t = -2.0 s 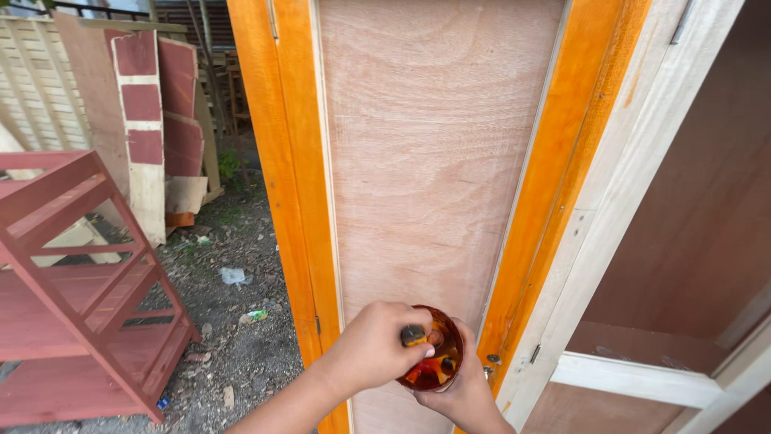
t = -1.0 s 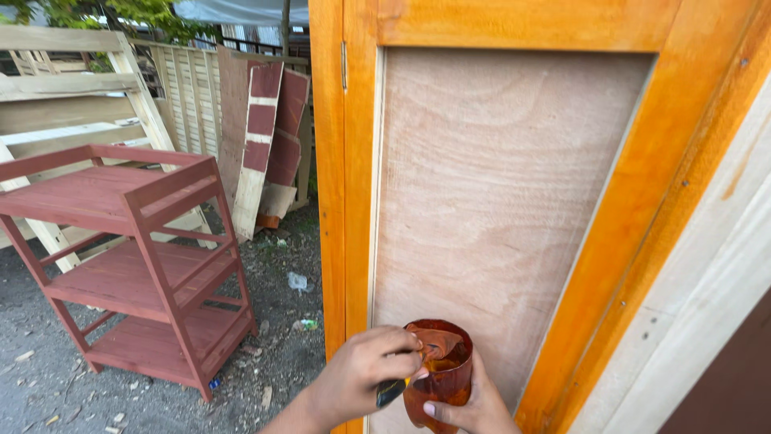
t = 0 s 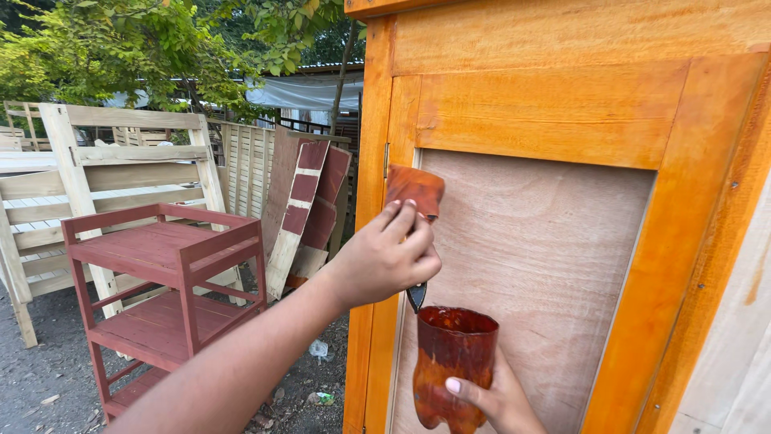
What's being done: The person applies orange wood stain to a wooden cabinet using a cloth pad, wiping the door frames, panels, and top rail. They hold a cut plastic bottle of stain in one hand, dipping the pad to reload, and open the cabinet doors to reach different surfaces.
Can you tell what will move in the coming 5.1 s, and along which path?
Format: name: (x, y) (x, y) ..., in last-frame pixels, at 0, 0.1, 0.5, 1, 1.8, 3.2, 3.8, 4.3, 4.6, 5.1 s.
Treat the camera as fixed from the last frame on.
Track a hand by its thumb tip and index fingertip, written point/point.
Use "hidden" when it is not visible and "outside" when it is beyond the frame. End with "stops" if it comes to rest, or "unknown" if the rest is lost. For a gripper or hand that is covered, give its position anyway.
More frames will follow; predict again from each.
cut plastic bottle of stain: (454, 368) (467, 369) (484, 380) (491, 387) (505, 398) (490, 400) (470, 399) (494, 414) outside outside
brush wrapped in cloth pad: (414, 211) (418, 204) (419, 183) (406, 226) (383, 209) (405, 177) (395, 308) (428, 181) (408, 268) (392, 412)
left hand: (424, 254)/(417, 248) (425, 252)/(418, 244) (437, 230)/(429, 225) (428, 278)/(429, 258) (388, 228)/(391, 213) (406, 189)/(396, 187) (400, 342)/(393, 337) (437, 178)/(435, 188) (419, 304)/(417, 308) outside
right hand: (451, 381)/(465, 332) (465, 383)/(476, 335) (484, 391)/(501, 344) (494, 407)/(500, 351) (513, 423)/(513, 363) (493, 421)/(497, 368) (473, 418)/(478, 362) (490, 427)/(506, 382) outside/(493, 404) outside/(500, 429)

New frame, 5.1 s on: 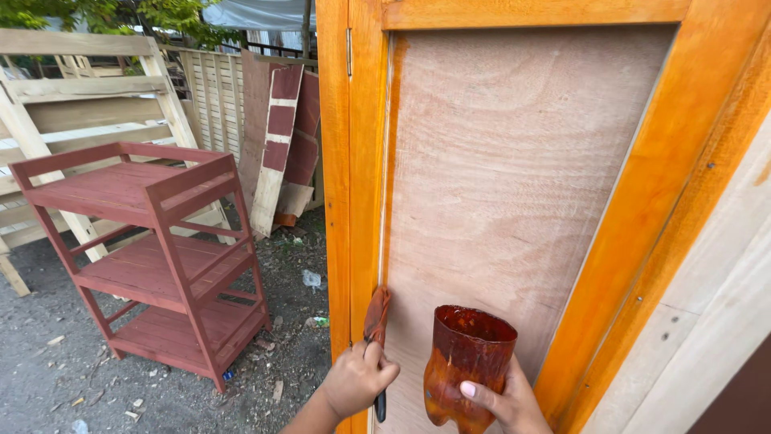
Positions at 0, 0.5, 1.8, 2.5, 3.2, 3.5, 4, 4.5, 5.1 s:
cut plastic bottle of stain: (469, 368) (482, 408) outside outside outside outside outside outside outside
brush wrapped in cloth pad: (377, 327) (391, 220) outside (393, 406) outside outside outside outside outside
left hand: (382, 369)/(381, 369) (404, 229)/(395, 228) outside (397, 409)/(394, 406) outside outside outside outside outside
right hand: (465, 380)/(481, 334) (474, 422)/(495, 378) outside outside outside outside outside outside outside

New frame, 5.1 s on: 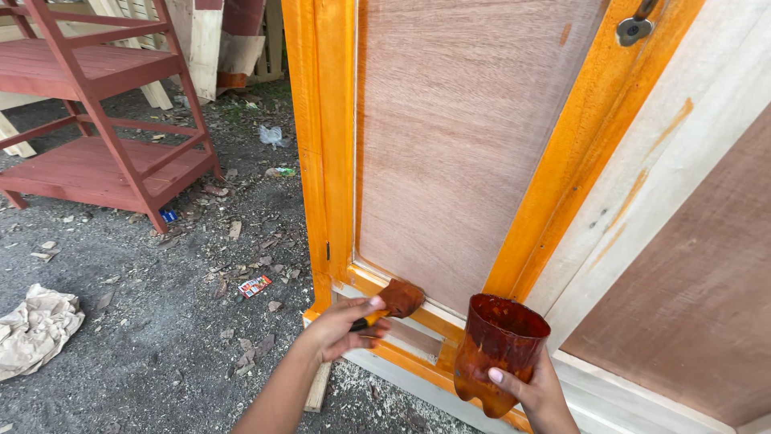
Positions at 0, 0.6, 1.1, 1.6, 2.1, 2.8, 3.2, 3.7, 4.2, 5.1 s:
cut plastic bottle of stain: (500, 353) (484, 352) (466, 350) (464, 350) (475, 344) (483, 339) (473, 336) (501, 348) (509, 366) (510, 371)
brush wrapped in cloth pad: (393, 303) (351, 256) (351, 266) (347, 266) (363, 286) (427, 318) (373, 272) (439, 309) (359, 274) (368, 282)
left hand: (381, 306)/(386, 303) (339, 311)/(335, 278) (345, 307)/(339, 282) (347, 296)/(343, 282) (340, 301)/(342, 296) (401, 334)/(401, 325) (357, 282)/(356, 281) (410, 314)/(407, 313) (336, 289)/(333, 292) (356, 301)/(352, 302)
right hand: (492, 370)/(512, 323) (476, 366)/(498, 320) (460, 364)/(481, 319) (459, 363)/(477, 320) (468, 362)/(487, 320) (478, 357)/(494, 313) (466, 354)/(488, 314) (490, 363)/(514, 324) (499, 383)/(526, 345) (501, 386)/(527, 348)

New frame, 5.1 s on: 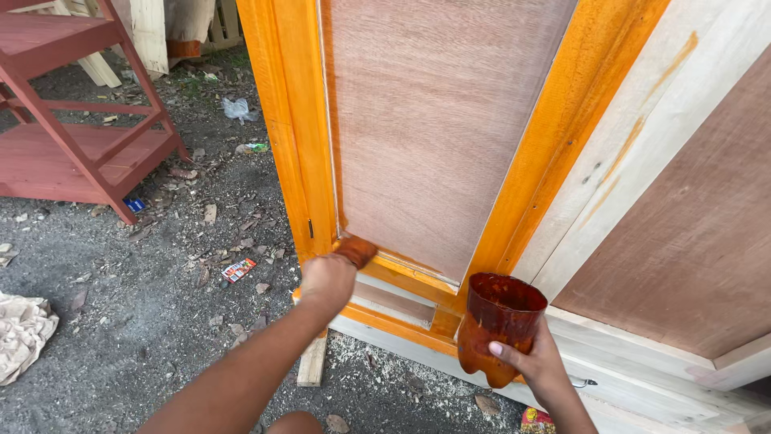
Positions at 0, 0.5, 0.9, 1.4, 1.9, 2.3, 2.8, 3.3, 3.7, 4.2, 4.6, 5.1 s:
cut plastic bottle of stain: (500, 328) (515, 324) (526, 323) (516, 331) (517, 335) (507, 337) (496, 337) (543, 337) (534, 335) (531, 322) (547, 335) (540, 327)
brush wrapped in cloth pad: (353, 254) (427, 277) (438, 278) (314, 269) (456, 311) (393, 294) (315, 271) (399, 273) (449, 283) (445, 280) (457, 281) (488, 183)
left hand: (342, 275)/(339, 276) (420, 309)/(412, 306) (433, 308)/(428, 304) (310, 287)/(314, 287) (455, 340)/(456, 332) (376, 305)/(368, 302) (314, 295)/(313, 301) (368, 297)/(373, 276) (449, 316)/(439, 305) (448, 311)/(445, 305) (436, 299)/(436, 297) (450, 220)/(460, 210)
right hand: (492, 343)/(514, 304) (508, 342)/(529, 301) (518, 339)/(539, 298) (511, 348)/(529, 305) (510, 354)/(529, 311) (501, 353)/(521, 311) (489, 350)/(511, 309) (536, 351)/(557, 316) (529, 348)/(551, 314) (524, 336)/(545, 297) (538, 351)/(562, 310) (531, 343)/(557, 303)

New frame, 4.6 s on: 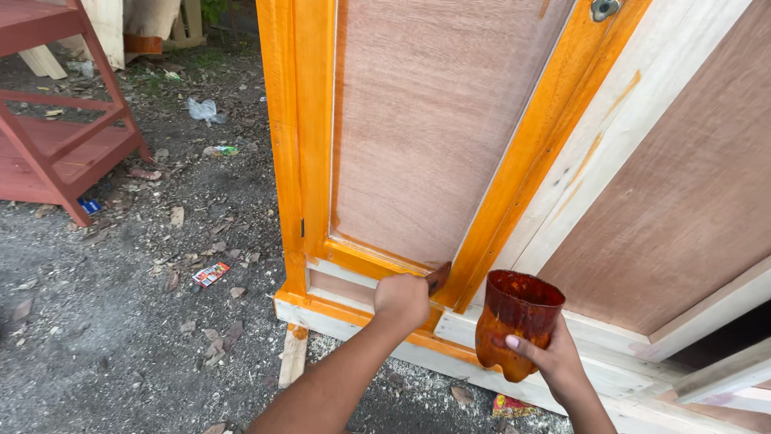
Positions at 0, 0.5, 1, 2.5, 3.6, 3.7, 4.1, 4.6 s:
cut plastic bottle of stain: (517, 324) (511, 318) (557, 335) (532, 344) (496, 396) (497, 416) (511, 388) (485, 354)
brush wrapped in cloth pad: (436, 280) (469, 189) (428, 267) (496, 213) (517, 298) (512, 322) (478, 287) (442, 251)
left hand: (417, 296)/(417, 295) (436, 222)/(444, 213) (409, 290)/(408, 288) (459, 253)/(463, 242) (493, 364)/(486, 348) (483, 382)/(484, 366) (476, 378)/(472, 367) (410, 261)/(415, 256)
right hand: (510, 338)/(528, 303) (504, 332)/(524, 297) (552, 351)/(570, 307) (518, 354)/(551, 328) (458, 391)/(539, 364) (458, 403)/(537, 380) (450, 389)/(527, 362) (455, 364)/(511, 344)

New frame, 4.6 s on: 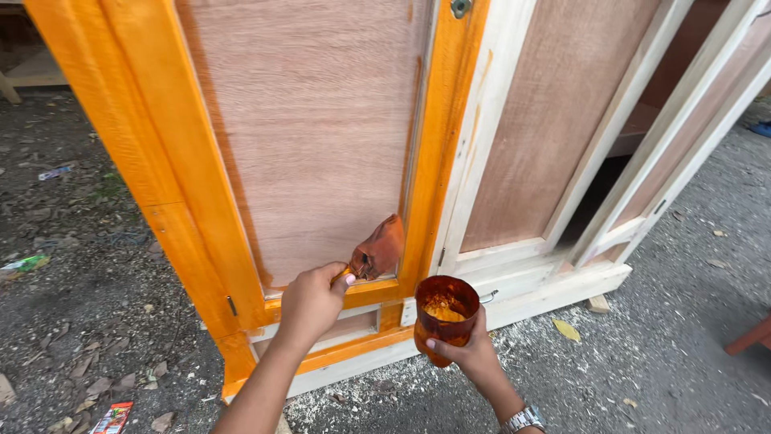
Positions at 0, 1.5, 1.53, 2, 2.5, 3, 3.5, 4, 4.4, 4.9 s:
cut plastic bottle of stain: (445, 318) (462, 304) (463, 305) (468, 312) (475, 312) (486, 314) (480, 320) (498, 303) (478, 270) (492, 208)
brush wrapped in cloth pad: (375, 253) (388, 281) (388, 280) (393, 250) (390, 270) (384, 282) (399, 204) (420, 88) (412, 61) (391, 174)
left hand: (352, 277)/(352, 270) (377, 307)/(376, 308) (379, 303)/(379, 305) (382, 278)/(379, 275) (374, 295)/(373, 293) (375, 276)/(365, 283) (381, 287)/(384, 276) (392, 50)/(393, 69) (408, 123)/(399, 114) (388, 199)/(388, 203)
right hand: (428, 341)/(457, 298) (447, 328)/(477, 285) (447, 328)/(477, 285) (452, 336)/(482, 296) (459, 337)/(490, 296) (467, 337)/(500, 299) (463, 346)/(495, 307) (478, 327)/(516, 290) (460, 292)/(489, 253) (476, 233)/(497, 192)

